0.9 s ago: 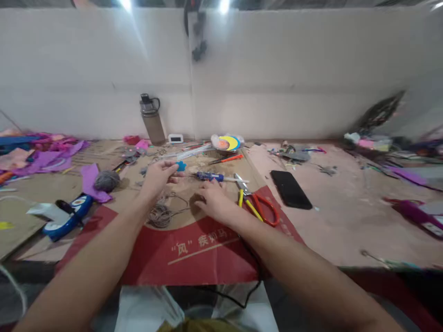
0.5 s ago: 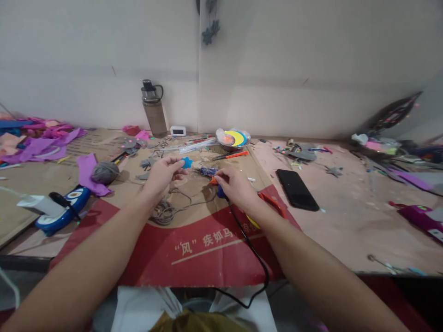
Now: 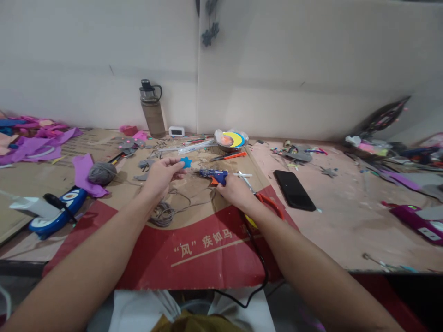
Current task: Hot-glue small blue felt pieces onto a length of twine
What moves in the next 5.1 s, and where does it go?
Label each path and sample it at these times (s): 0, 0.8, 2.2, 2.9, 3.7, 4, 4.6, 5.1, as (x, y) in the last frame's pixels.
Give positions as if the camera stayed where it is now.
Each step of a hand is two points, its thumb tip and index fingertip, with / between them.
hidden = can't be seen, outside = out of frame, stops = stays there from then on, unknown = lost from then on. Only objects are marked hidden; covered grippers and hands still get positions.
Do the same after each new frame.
small blue felt star: (186, 162) (181, 161) (187, 163) (186, 163) (186, 163) (187, 164) (188, 165) (194, 172)
blue hot glue gun: (216, 176) (224, 160) (218, 164) (219, 163) (226, 161) (230, 167) (238, 176) (238, 176)
left hand: (185, 163)/(182, 162) (183, 160)/(179, 161) (188, 164)/(183, 163) (188, 163)/(183, 163) (188, 163)/(182, 163) (187, 165)/(182, 164) (188, 166)/(184, 164) (195, 172)/(191, 170)
right hand: (220, 185)/(222, 185) (216, 170)/(219, 167) (211, 174)/(212, 173) (212, 173)/(213, 173) (216, 170)/(219, 168) unknown

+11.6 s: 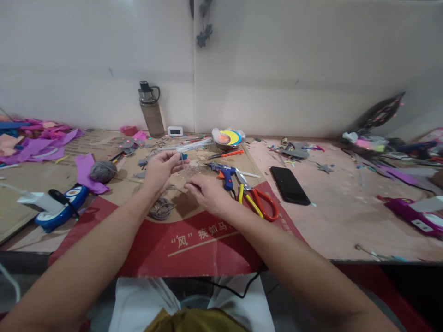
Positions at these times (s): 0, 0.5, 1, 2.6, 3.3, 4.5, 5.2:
small blue felt star: (183, 157) (174, 148) (170, 148) (178, 154) stops
blue hot glue gun: (226, 173) (217, 171) hidden hidden (204, 157) (206, 157) (208, 157)
left hand: (182, 153)/(179, 155) (170, 147)/(169, 148) (167, 144)/(164, 145) (176, 149)/(174, 153) stops
right hand: (186, 185)/(187, 192) (223, 165)/(225, 171) unknown

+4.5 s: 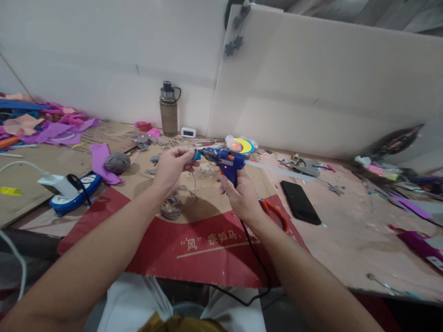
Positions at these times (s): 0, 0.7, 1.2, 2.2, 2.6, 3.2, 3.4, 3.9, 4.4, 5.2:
small blue felt star: (197, 155) (196, 155) (195, 155) (201, 158) (203, 159) (205, 161) (205, 162) (205, 162) (204, 164) (206, 167)
blue hot glue gun: (228, 161) (230, 162) (231, 161) (242, 177) stops
left hand: (197, 150)/(193, 153) (196, 150)/(192, 153) (194, 149)/(191, 152) (201, 162)/(204, 161) (203, 157)/(202, 155) (205, 157)/(202, 160) (206, 158)/(203, 159) (206, 158)/(203, 161) (206, 160)/(202, 163) (208, 161)/(203, 165)
right hand: (220, 175)/(219, 170) (222, 175)/(221, 172) (224, 174)/(221, 172) (205, 165)/(215, 160) (208, 161)/(210, 162) (209, 160)/(210, 166) (209, 160)/(210, 166) (209, 161)/(210, 167) (207, 162)/(209, 170) (208, 164)/(209, 166)

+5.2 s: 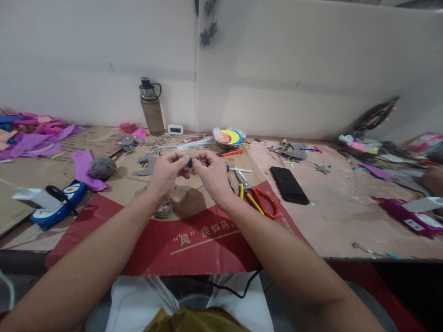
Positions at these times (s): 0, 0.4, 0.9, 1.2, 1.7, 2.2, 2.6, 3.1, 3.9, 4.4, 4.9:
small blue felt star: (190, 163) (191, 164) (191, 164) (191, 167) (186, 162) (175, 150) (152, 141) (140, 137) (165, 143) (172, 145) (174, 147)
blue hot glue gun: (228, 169) (228, 169) (228, 169) (228, 169) (228, 169) (228, 169) (228, 169) (225, 159) (220, 144) (206, 152) (205, 154)
left hand: (191, 157)/(188, 161) (194, 159)/(191, 159) (195, 158)/(193, 161) (194, 160)/(191, 162) (188, 156)/(184, 159) (173, 147)/(171, 148) (148, 139)/(143, 143) (137, 133)/(129, 140) (163, 140)/(160, 141) (170, 142)/(168, 144) (173, 143)/(170, 144)
right hand: (192, 160)/(194, 161) (193, 162)/(195, 163) (195, 162)/(197, 165) (193, 162)/(194, 165) (192, 163)/(195, 161) (185, 175)/(183, 179) (166, 210)/(166, 210) (197, 178)/(203, 190) (217, 158)/(218, 153) (202, 166)/(199, 150) (201, 168)/(198, 155)

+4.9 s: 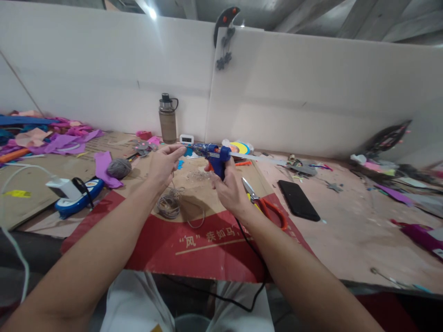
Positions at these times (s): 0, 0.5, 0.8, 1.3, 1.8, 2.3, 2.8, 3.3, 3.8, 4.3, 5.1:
small blue felt star: (188, 151) (189, 151) (189, 152) (190, 152) (190, 151) (191, 151) (191, 151) (189, 152) (186, 149) (189, 151) (201, 156)
blue hot glue gun: (217, 157) (217, 158) (217, 157) (218, 157) (218, 157) (219, 157) (219, 157) (218, 158) hidden hidden (233, 177)
left hand: (187, 148)/(185, 149) (187, 148)/(185, 149) (187, 148)/(186, 149) (188, 148)/(186, 149) (188, 148)/(185, 149) (188, 148)/(185, 149) (188, 148)/(185, 149) (188, 148)/(185, 149) (186, 147)/(182, 147) (187, 149)/(186, 148) (196, 155)/(197, 154)

